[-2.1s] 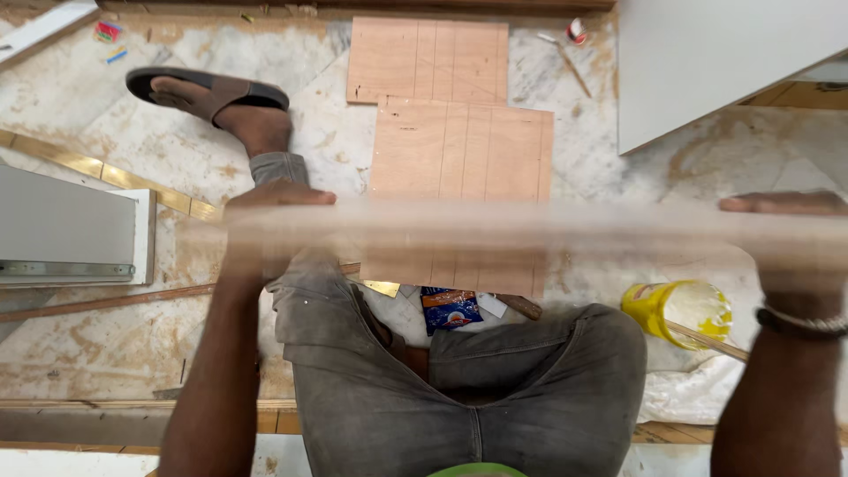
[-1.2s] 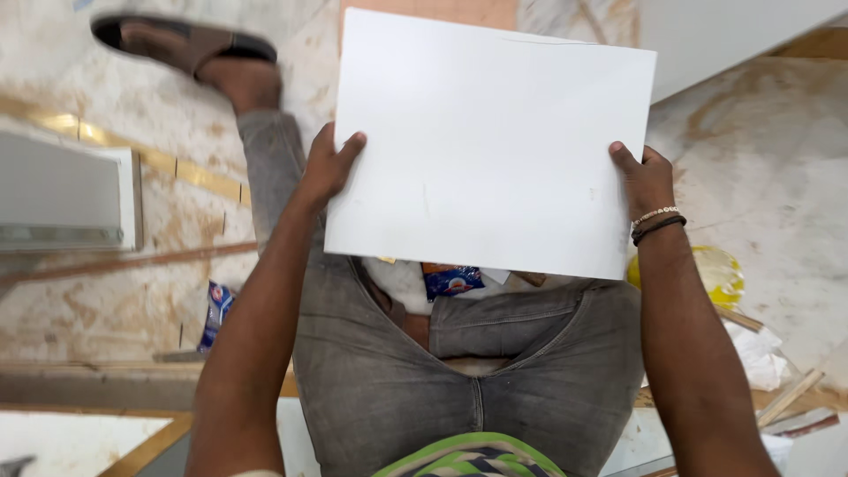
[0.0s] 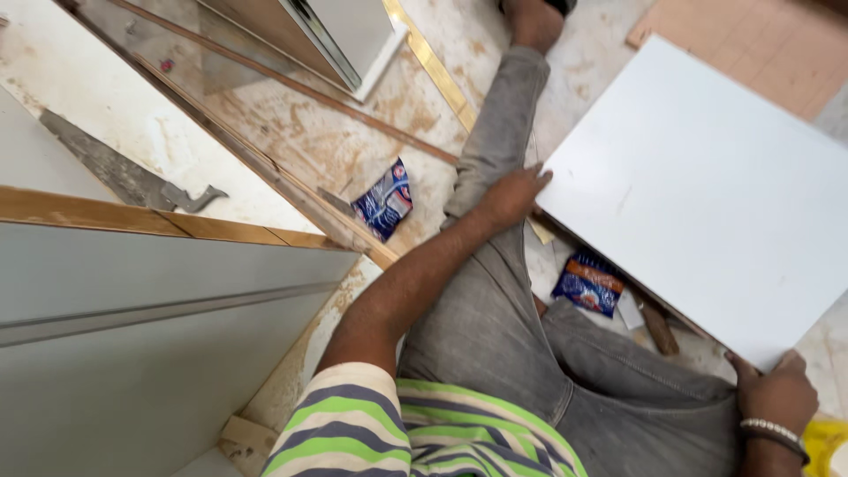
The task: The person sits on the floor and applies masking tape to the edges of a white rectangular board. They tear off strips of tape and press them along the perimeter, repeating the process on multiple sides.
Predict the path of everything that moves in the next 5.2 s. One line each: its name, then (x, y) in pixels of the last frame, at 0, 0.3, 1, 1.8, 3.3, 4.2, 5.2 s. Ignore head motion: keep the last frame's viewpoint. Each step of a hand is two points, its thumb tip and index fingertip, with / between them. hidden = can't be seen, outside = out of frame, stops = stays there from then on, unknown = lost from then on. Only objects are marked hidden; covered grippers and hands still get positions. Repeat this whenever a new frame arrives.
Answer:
left hand: (536, 206)/(549, 168) (534, 206)/(545, 171) (654, 300)/(656, 279) (638, 254)/(625, 263) (432, 67)/(418, 45) outside outside
right hand: (725, 352)/(780, 368) (721, 336)/(784, 345) (687, 288)/(689, 264) (647, 301)/(671, 268) outside outside outside

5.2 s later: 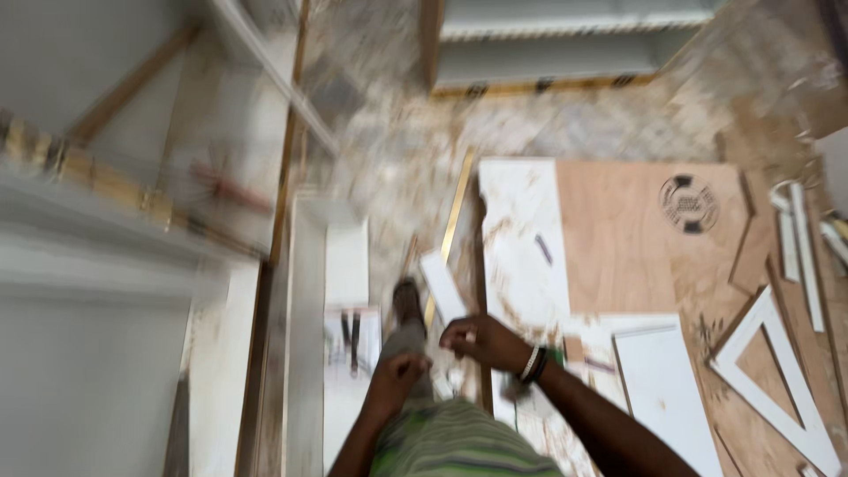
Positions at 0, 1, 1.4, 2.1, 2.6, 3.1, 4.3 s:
masking tape roll: hidden outside outside (685, 8) (759, 37) (564, 174) (644, 384)
left hand: (421, 361)/(424, 368) (497, 163)/(494, 173) (612, 91)/(608, 94) (646, 65)/(649, 49) (705, 49)/(703, 63) (537, 202)/(527, 214) (583, 353)/(576, 363)
right hand: (441, 343)/(442, 347) (558, 128)/(554, 128) (641, 147)/(636, 150) (597, 224)/(589, 231) (585, 206)/(579, 212) (515, 195)/(512, 197) (575, 362)/(582, 392)

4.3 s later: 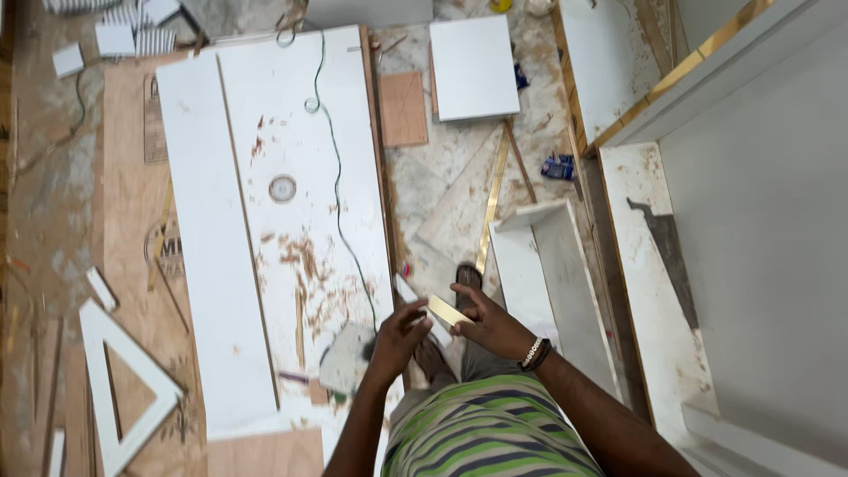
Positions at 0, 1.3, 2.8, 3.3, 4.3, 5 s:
masking tape roll: (448, 314) outside (504, 79) (491, 107) (548, 90) (556, 64)
left hand: (423, 321)/(422, 306) (611, 33)/(592, 38) (482, 103)/(480, 107) (474, 122)/(473, 113) (497, 106)/(480, 109) (480, 140)/(462, 155)
right hand: (457, 326)/(452, 290) (635, 32)/(623, 19) (564, 86)/(564, 78) (571, 80)/(572, 67) (555, 41)/(552, 34) (502, 92)/(498, 94)

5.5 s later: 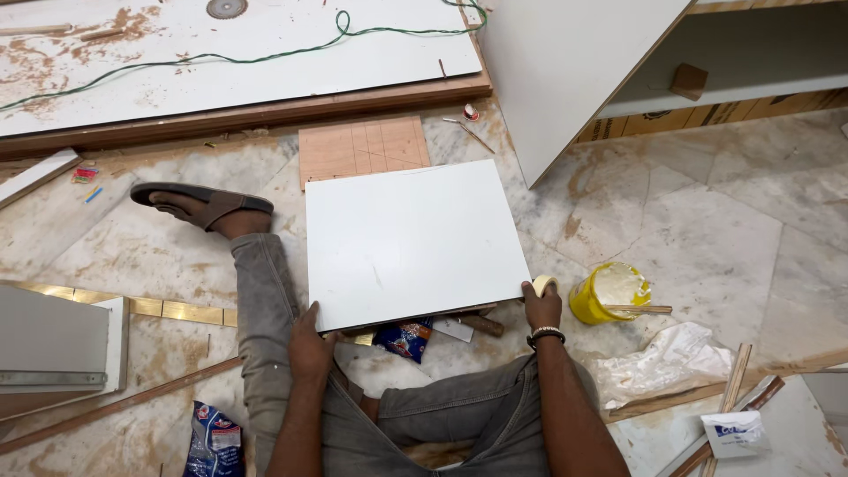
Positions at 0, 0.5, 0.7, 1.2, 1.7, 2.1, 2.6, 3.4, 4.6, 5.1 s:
masking tape roll: (543, 286) (538, 281) (538, 278) (535, 277) (543, 275) (542, 274) (435, 325) (427, 327) (425, 327) (466, 332)
left hand: (336, 334)/(310, 305) (331, 325)/(311, 301) (330, 322)/(311, 299) (330, 320)/(310, 299) (331, 318)/(311, 300) (331, 319)/(310, 301) (404, 331)/(405, 337) (199, 165)/(144, 185) (390, 316)/(383, 329) (379, 304)/(383, 317)
right hand: (525, 285)/(532, 291) (514, 290)/(524, 282) (514, 291)/(523, 281) (511, 289)/(522, 280) (516, 283)/(526, 277) (516, 283)/(527, 277) (422, 341)/(426, 334) (414, 336)/(419, 339) (410, 337)/(414, 341) (462, 308)/(457, 314)

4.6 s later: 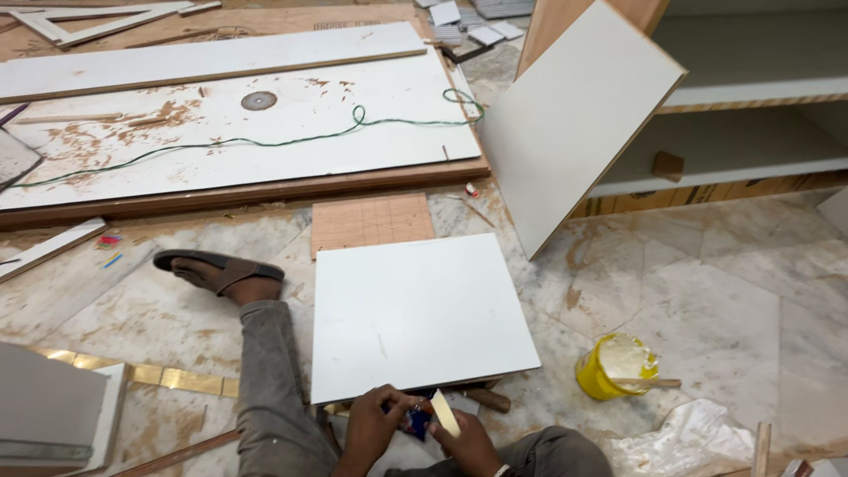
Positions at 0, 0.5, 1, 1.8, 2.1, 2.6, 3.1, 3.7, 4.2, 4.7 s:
white rectangular board: (420, 311) (425, 315) (424, 316) (423, 311) (416, 300) (413, 302) (418, 298) (432, 299) (427, 302) (431, 306)
masking tape roll: (445, 413) (487, 420) (501, 399) (509, 378) (503, 365) (507, 369) (510, 376) (584, 372) (558, 351) (559, 355)
plywood piece with pencil lines: hidden hidden hidden hidden (441, 370) (440, 371) (433, 307) (424, 236) stops
left hand: (411, 400)/(403, 414) (396, 386)/(399, 400) (390, 387)/(394, 396) (383, 385)/(383, 393) (375, 373)/(381, 377) (351, 371)/(355, 385) (352, 366)/(354, 376) (350, 390)/(309, 382) (339, 402)/(328, 383) (344, 404)/(332, 388)
right hand: (430, 425)/(434, 428) (483, 392)/(476, 399) (501, 366)/(498, 383) (510, 360)/(510, 363) (505, 347)/(503, 350) (509, 348)/(510, 351) (508, 350)/(510, 353) (570, 345)/(573, 350) (534, 363)/(547, 360) (536, 368)/(549, 362)

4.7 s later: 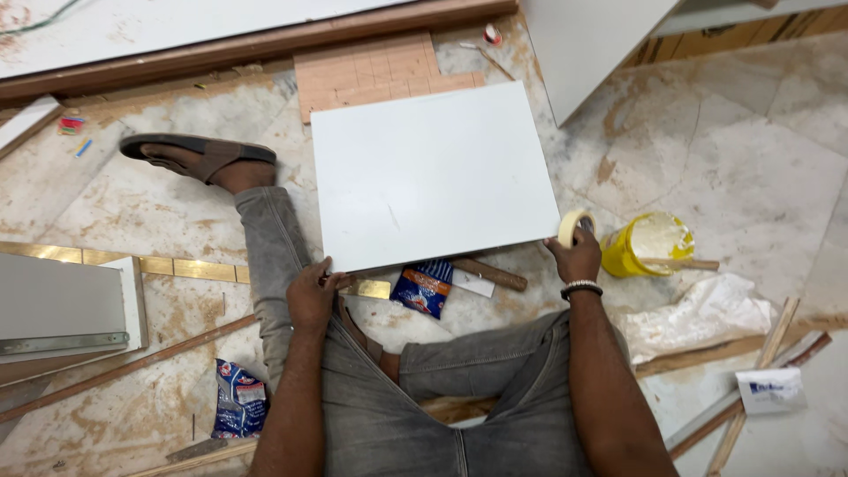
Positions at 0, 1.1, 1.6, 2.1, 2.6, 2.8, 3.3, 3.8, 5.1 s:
masking tape roll: (574, 228) (605, 245) (408, 321) (380, 338) (373, 318) (379, 318) (369, 330) (408, 331) (504, 306)
left hand: (341, 276)/(327, 260) (362, 287)/(351, 278) (396, 319)/(388, 293) (370, 284)/(363, 285) (364, 273)/(348, 257) (373, 279)/(364, 267) (375, 289)/(362, 251) (363, 281)/(365, 251) (517, 273)/(506, 242)
right hand: (546, 241)/(561, 235) (571, 238)/(580, 238) (410, 339)/(407, 331) (378, 309)/(376, 309) (379, 298)/(371, 304) (380, 295)/(372, 305) (380, 301)/(370, 302) (420, 299)/(408, 301) (515, 293)/(508, 283)

